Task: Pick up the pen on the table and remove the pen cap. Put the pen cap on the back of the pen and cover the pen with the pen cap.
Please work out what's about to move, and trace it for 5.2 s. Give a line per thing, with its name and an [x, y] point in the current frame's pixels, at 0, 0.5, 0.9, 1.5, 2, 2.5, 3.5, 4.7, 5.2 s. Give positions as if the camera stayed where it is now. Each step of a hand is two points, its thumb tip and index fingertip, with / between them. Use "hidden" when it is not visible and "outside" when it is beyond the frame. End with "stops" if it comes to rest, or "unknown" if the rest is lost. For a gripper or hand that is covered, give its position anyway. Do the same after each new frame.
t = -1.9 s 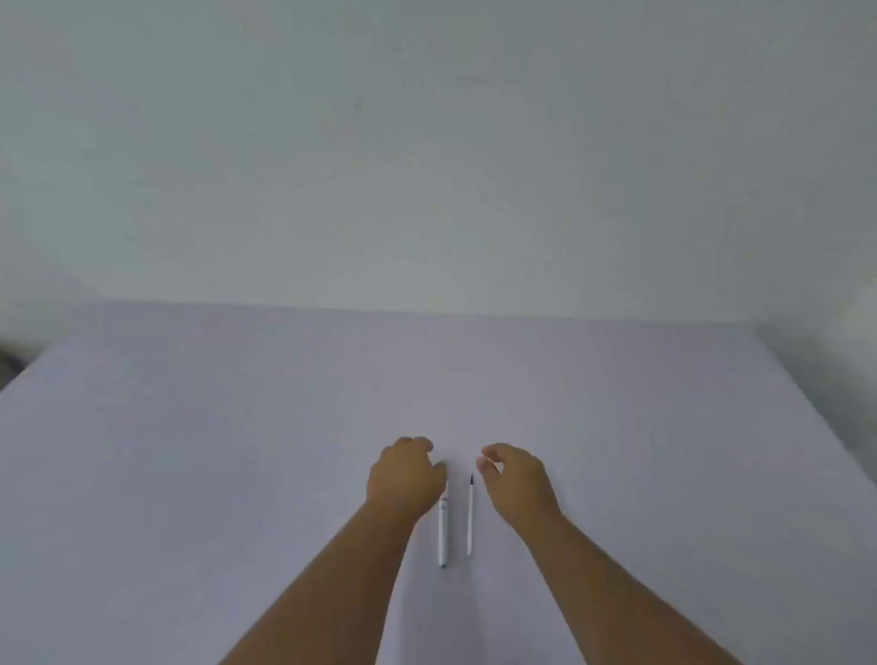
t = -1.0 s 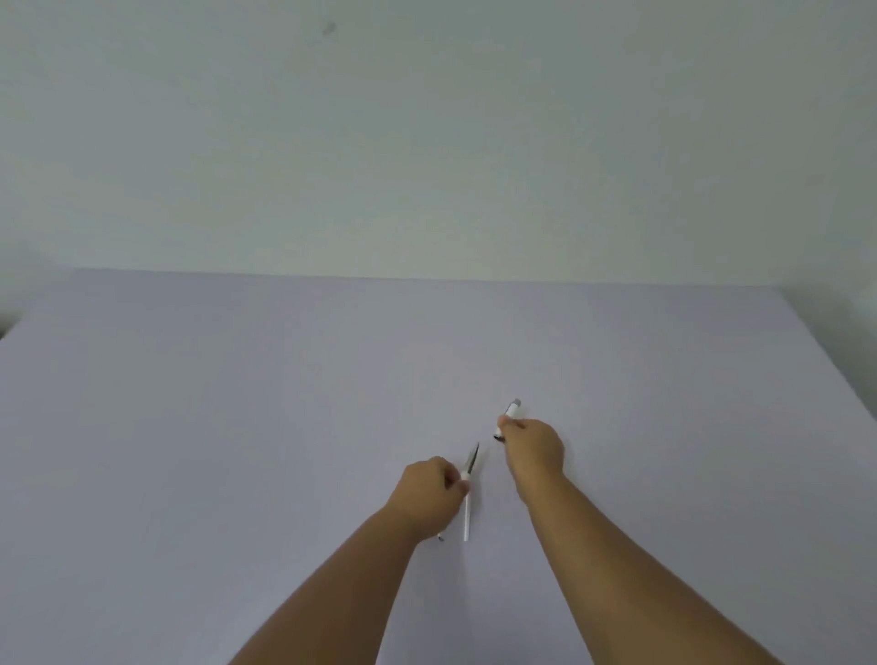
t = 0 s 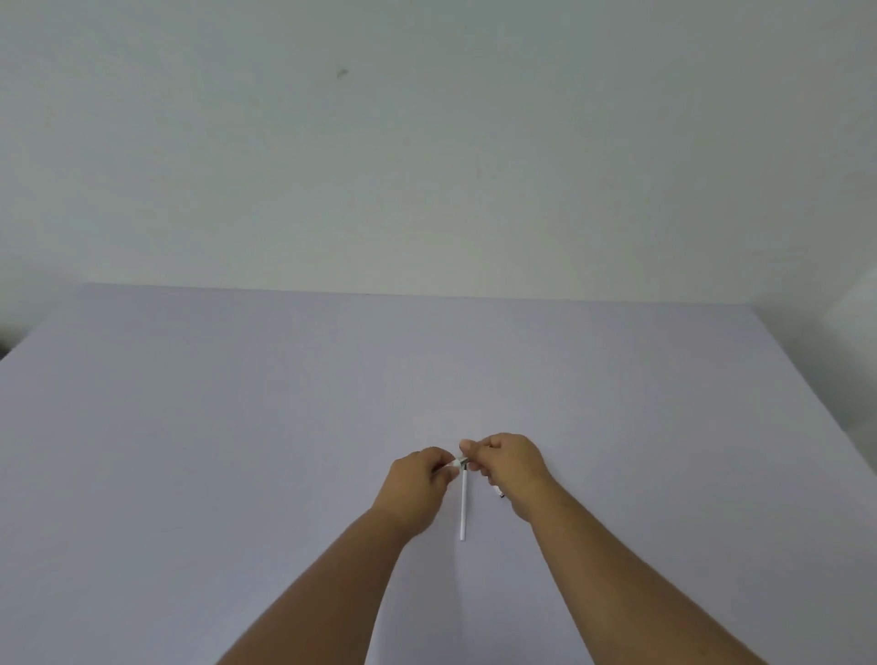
white pen barrel: [451, 465] [456, 467] [457, 469] [458, 468] [455, 467] [456, 461] [436, 478] [440, 487] [429, 480]
silver pen tip section: [463, 461] [466, 464] [469, 468] [474, 464] [479, 461] [476, 453] [476, 488] [474, 504] [474, 504]
clear pen refill with dark tip: hidden hidden hidden hidden hidden hidden [451, 467] [506, 498] [501, 506]
left hand: [448, 458]/[451, 466] [455, 462]/[452, 479] [452, 463]/[452, 478] [453, 459]/[454, 470] [452, 460]/[453, 467] [453, 456]/[453, 472] [442, 475]/[452, 475] [442, 495]/[441, 488] [434, 488]/[428, 485]
right hand: [460, 440]/[467, 459] [464, 463]/[467, 461] [464, 454]/[468, 457] [464, 457]/[468, 463] [468, 469]/[467, 456] [480, 453]/[474, 452] [482, 489]/[476, 487] [508, 468]/[515, 487] [479, 474]/[479, 485]

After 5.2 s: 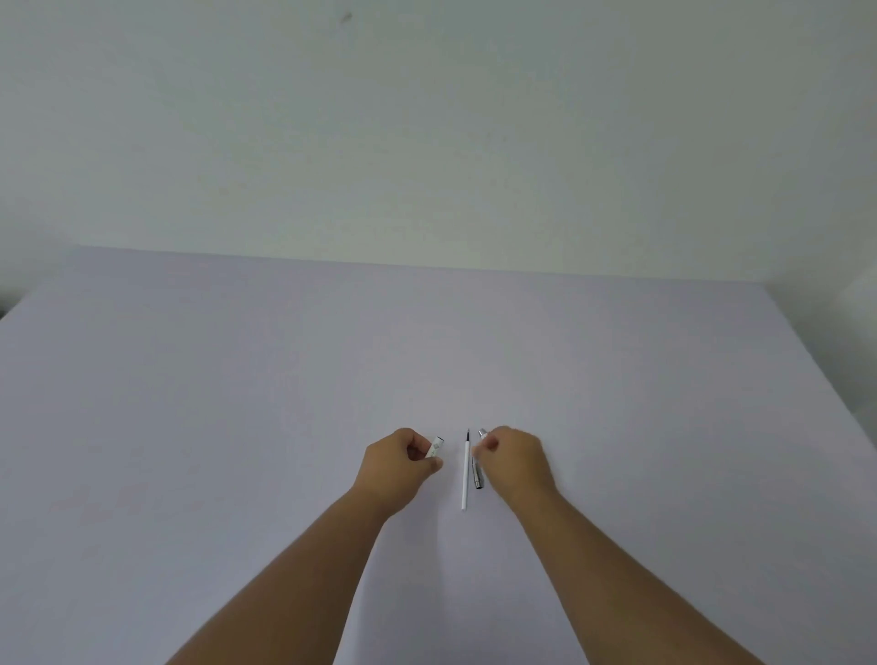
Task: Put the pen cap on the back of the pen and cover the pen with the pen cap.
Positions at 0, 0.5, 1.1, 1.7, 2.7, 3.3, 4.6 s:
silver pen tip section: [477, 474] [477, 474] [477, 474] [477, 474] [466, 415] [454, 430] [465, 423]
white pen refill: [466, 470] [448, 459] [474, 417] [452, 431] [450, 436] hidden hidden
clear pen refill with dark tip: [512, 480] [509, 497] stops
left hand: [438, 458]/[431, 455] [427, 461]/[421, 458] [441, 462]/[436, 458] [440, 460]/[435, 457] [441, 461]/[448, 441] stops
right hand: [482, 445]/[482, 456] [460, 472]/[462, 479] [465, 432]/[461, 439] [479, 430]/[475, 446] [466, 401]/[466, 408] [446, 416]/[457, 427] [455, 415]/[452, 419]

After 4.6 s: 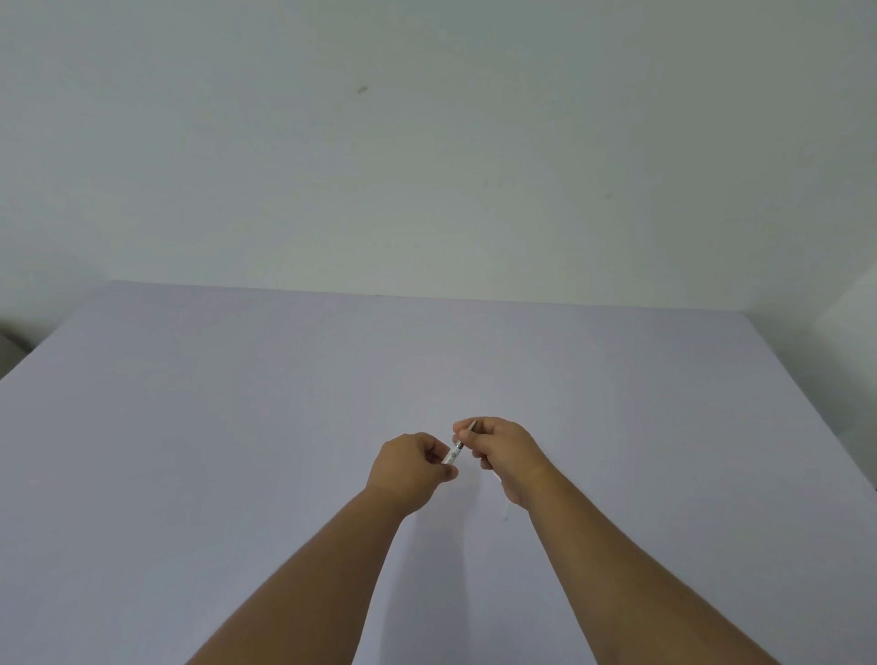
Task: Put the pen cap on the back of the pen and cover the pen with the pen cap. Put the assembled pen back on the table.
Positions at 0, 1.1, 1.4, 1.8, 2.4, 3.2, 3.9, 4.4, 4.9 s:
white pen barrel: [451, 457] [456, 460] [458, 463] [456, 456] [445, 467] [448, 472] [446, 483] [443, 503] [447, 507]
white pen cap: [494, 469] [494, 469] [494, 469] [494, 469] [485, 459] [460, 433] [455, 443] [444, 456] [448, 458]
clear pen refill with dark tip: [506, 498] [506, 498] [506, 498] [506, 498] hidden hidden hidden [501, 461] [477, 473]
left hand: [454, 468]/[450, 459] [460, 471]/[454, 462] [462, 473]/[457, 464] [462, 467]/[455, 460] [456, 473]/[447, 466] [460, 476]/[451, 472] [455, 484]/[449, 481] [451, 490]/[441, 489] [455, 490]/[442, 494]
right hand: [456, 429]/[454, 433] [459, 424]/[463, 436] [456, 426]/[463, 438] [466, 415]/[470, 429] [490, 463]/[497, 462] [463, 431]/[454, 438] [465, 438]/[457, 445] [508, 474]/[512, 482] [474, 479]/[478, 487]

